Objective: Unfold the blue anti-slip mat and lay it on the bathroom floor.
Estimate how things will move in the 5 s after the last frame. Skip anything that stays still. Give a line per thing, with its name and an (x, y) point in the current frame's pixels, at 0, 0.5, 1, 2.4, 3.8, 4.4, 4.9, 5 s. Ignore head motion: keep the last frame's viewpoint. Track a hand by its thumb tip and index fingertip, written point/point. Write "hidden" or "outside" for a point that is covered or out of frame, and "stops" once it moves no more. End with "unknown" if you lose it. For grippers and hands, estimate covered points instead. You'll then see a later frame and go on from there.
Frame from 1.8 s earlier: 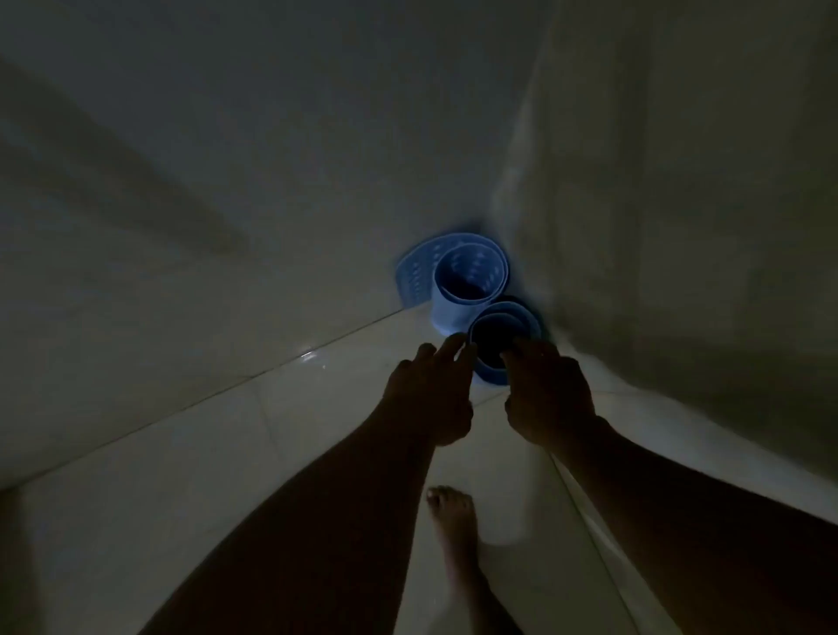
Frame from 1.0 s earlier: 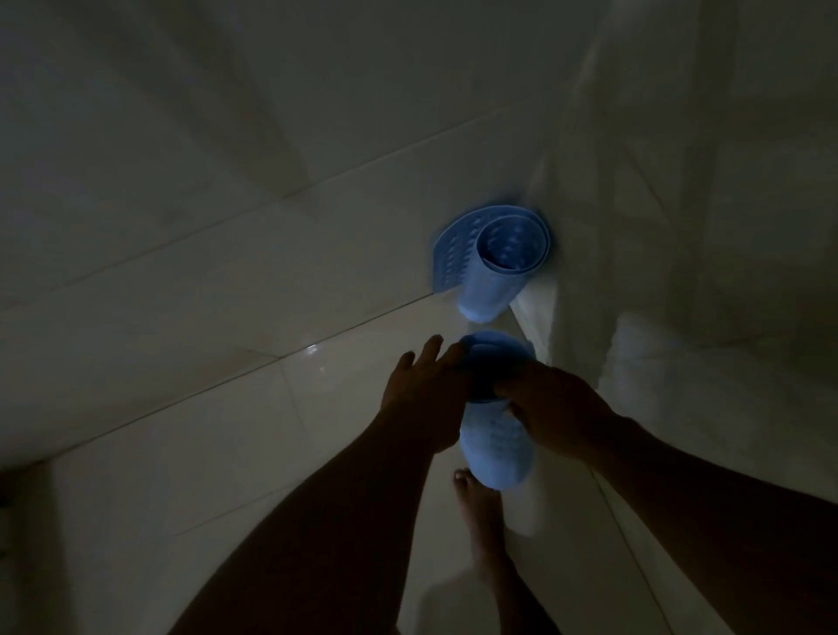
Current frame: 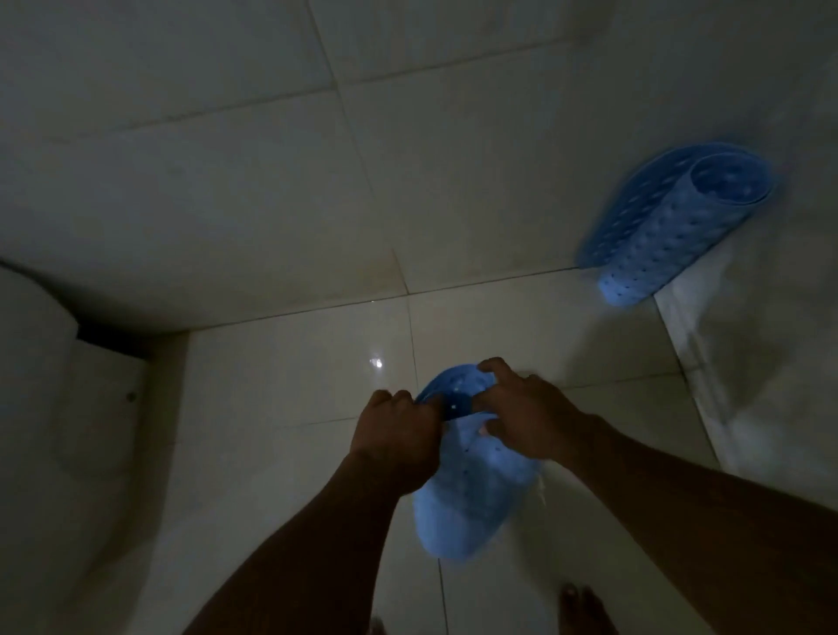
blue anti-slip bath mat: (471, 469) (450, 460) (455, 465) (475, 453) (455, 462) (441, 464) (424, 455) (424, 454)
left hand: (431, 425)/(434, 408) (407, 379)/(399, 376) (415, 385)/(401, 365) (421, 390)/(404, 397) (412, 395)/(375, 393) (355, 437)/(334, 410) (346, 429)/(321, 395) (351, 431)/(324, 397)
right hand: (484, 419)/(467, 399) (432, 385)/(442, 369) (475, 377)/(478, 382) (467, 396)/(476, 376) (427, 412)/(440, 391) (417, 426)/(425, 398) (403, 438)/(428, 392) (404, 438)/(428, 393)

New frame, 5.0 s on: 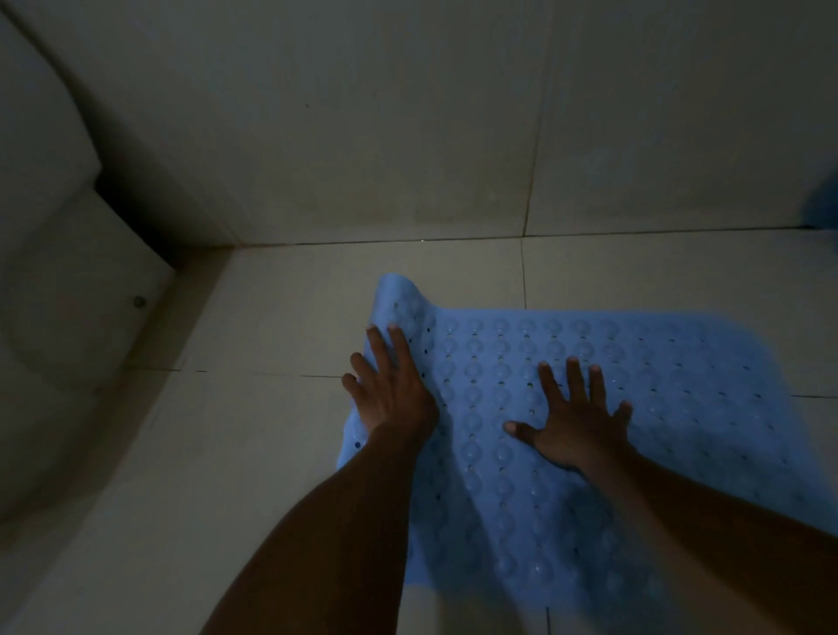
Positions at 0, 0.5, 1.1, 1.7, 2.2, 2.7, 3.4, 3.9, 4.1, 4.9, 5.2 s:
blue anti-slip bath mat: (540, 452) (542, 445) (538, 442) (529, 445) (535, 430) (539, 436) (538, 442) (529, 427) stops
left hand: (420, 391)/(392, 326) (387, 395)/(357, 372) (402, 380)/(370, 369) (412, 401)/(364, 351) (441, 398)/(397, 353) (441, 407)/(398, 358) (444, 408)/(396, 359) (423, 348)/(385, 315) (426, 346)/(385, 316) (413, 359)/(384, 330) (405, 346)/(388, 331)
right hand: (502, 420)/(547, 361) (506, 424)/(552, 362) (504, 425)/(551, 361) (485, 402)/(524, 353) (493, 385)/(529, 339) (496, 397)/(536, 347) (492, 402)/(536, 352) (474, 335)/(494, 302) (473, 327)/(490, 295) (469, 324)/(484, 292) (445, 304)/(463, 273)

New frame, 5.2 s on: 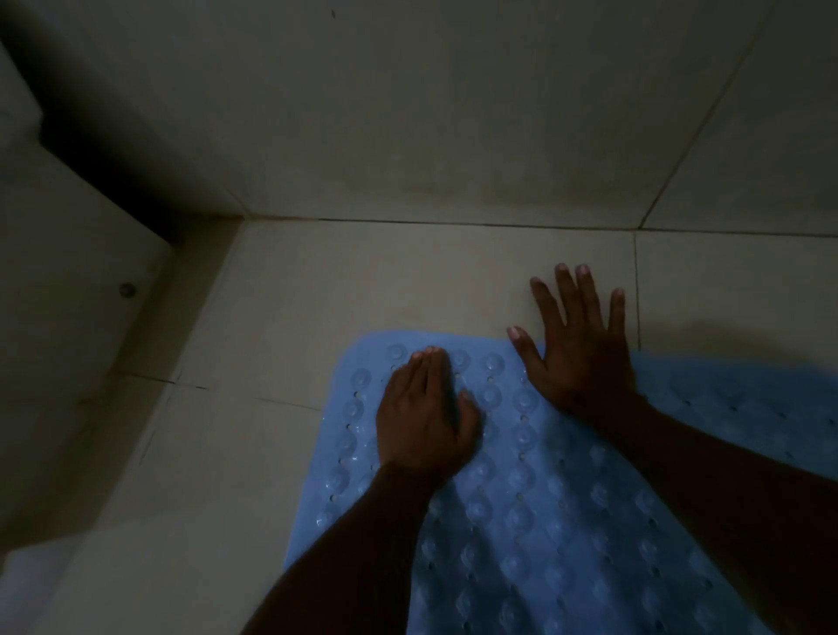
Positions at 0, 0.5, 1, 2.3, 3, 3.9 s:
left hand: (463, 388)/(439, 356) (453, 288)/(429, 273) (481, 300)/(460, 287) (596, 381)/(559, 319) (685, 454)/(649, 371) (836, 486)/(770, 393)
right hand: (521, 328)/(547, 281) (520, 329)/(546, 279) (537, 302)/(552, 270) (703, 322)/(719, 272) (747, 341)/(767, 294) (830, 334)/outside

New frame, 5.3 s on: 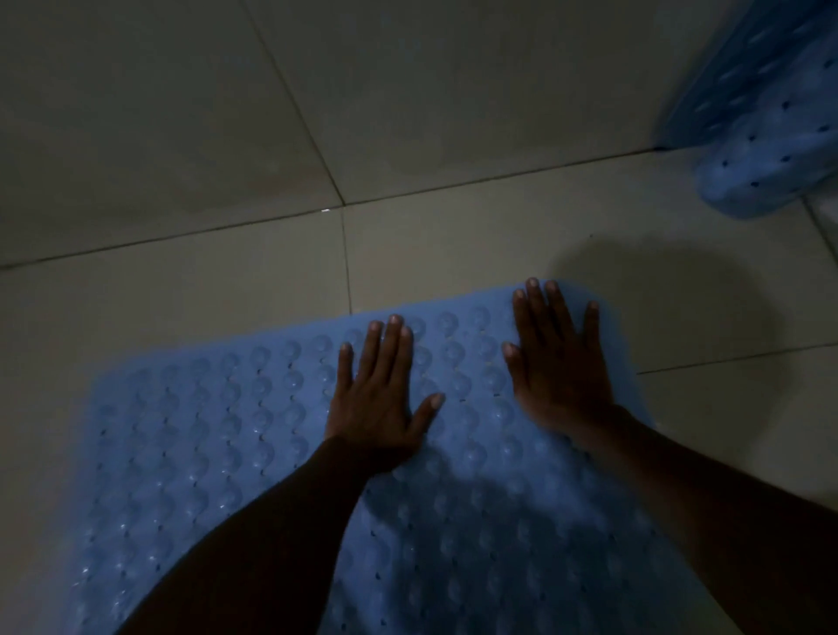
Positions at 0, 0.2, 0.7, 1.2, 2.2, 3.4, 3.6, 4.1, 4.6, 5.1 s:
left hand: (434, 390)/(399, 328) (440, 388)/(402, 325) (340, 395)/(309, 345) (329, 392)/(311, 345) (248, 390)/(230, 344) (192, 385)/(171, 339) (190, 384)/(171, 339) (171, 479)/(149, 429) (169, 479)/(146, 427) (208, 533)/(197, 474)
right hand: (513, 348)/(526, 297) (481, 339)/(500, 287) (445, 356)/(463, 307) (352, 356)/(368, 309) (271, 355)/(291, 307) (222, 385)/(244, 334) (208, 407)/(237, 356) (216, 409)/(236, 357) (230, 503)/(248, 442) (236, 499)/(248, 442)

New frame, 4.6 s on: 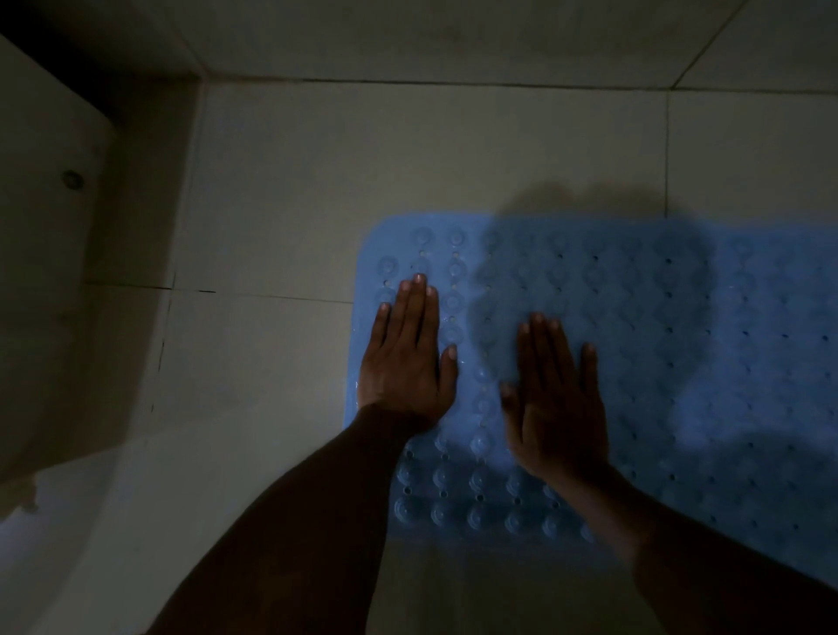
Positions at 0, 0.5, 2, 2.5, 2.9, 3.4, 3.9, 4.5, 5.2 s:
left hand: (447, 346)/(424, 289) (486, 404)/(474, 347) (556, 410)/(539, 351) (682, 378)/(659, 314) (687, 380)/(651, 314) (742, 368)/(720, 307) (748, 363)/(715, 302) (769, 445)/(741, 378) (739, 469)/(717, 403)
right hand: (512, 382)/(534, 328) (518, 379)/(535, 328) (698, 408)/(723, 349) (723, 405)/(728, 352) (767, 387)/(793, 328) (797, 380)/(802, 331) outside outside (800, 439)/outside

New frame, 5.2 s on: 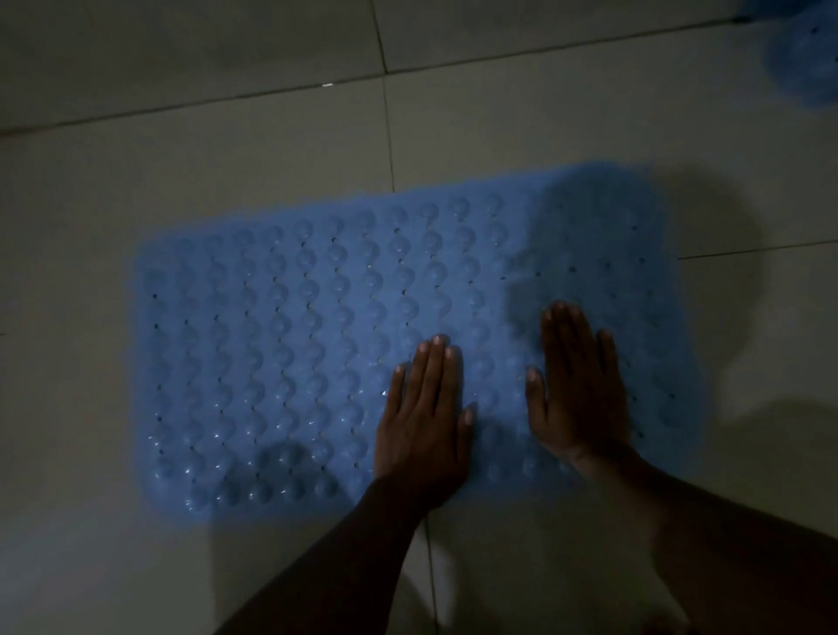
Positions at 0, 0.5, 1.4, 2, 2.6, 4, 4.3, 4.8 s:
left hand: (467, 405)/(447, 350) (450, 400)/(433, 346) (341, 420)/(329, 368) (334, 422)/(330, 369) (262, 404)/(240, 354) (231, 339)/(205, 290) (225, 338)/(207, 291) (327, 386)/(298, 334)
right hand: (534, 368)/(555, 314) (515, 371)/(534, 317) (473, 390)/(491, 337) (366, 392)/(385, 345) (366, 393)/(385, 342) (286, 337)/(297, 286) (375, 344)/(394, 290) (382, 349)/(393, 292)

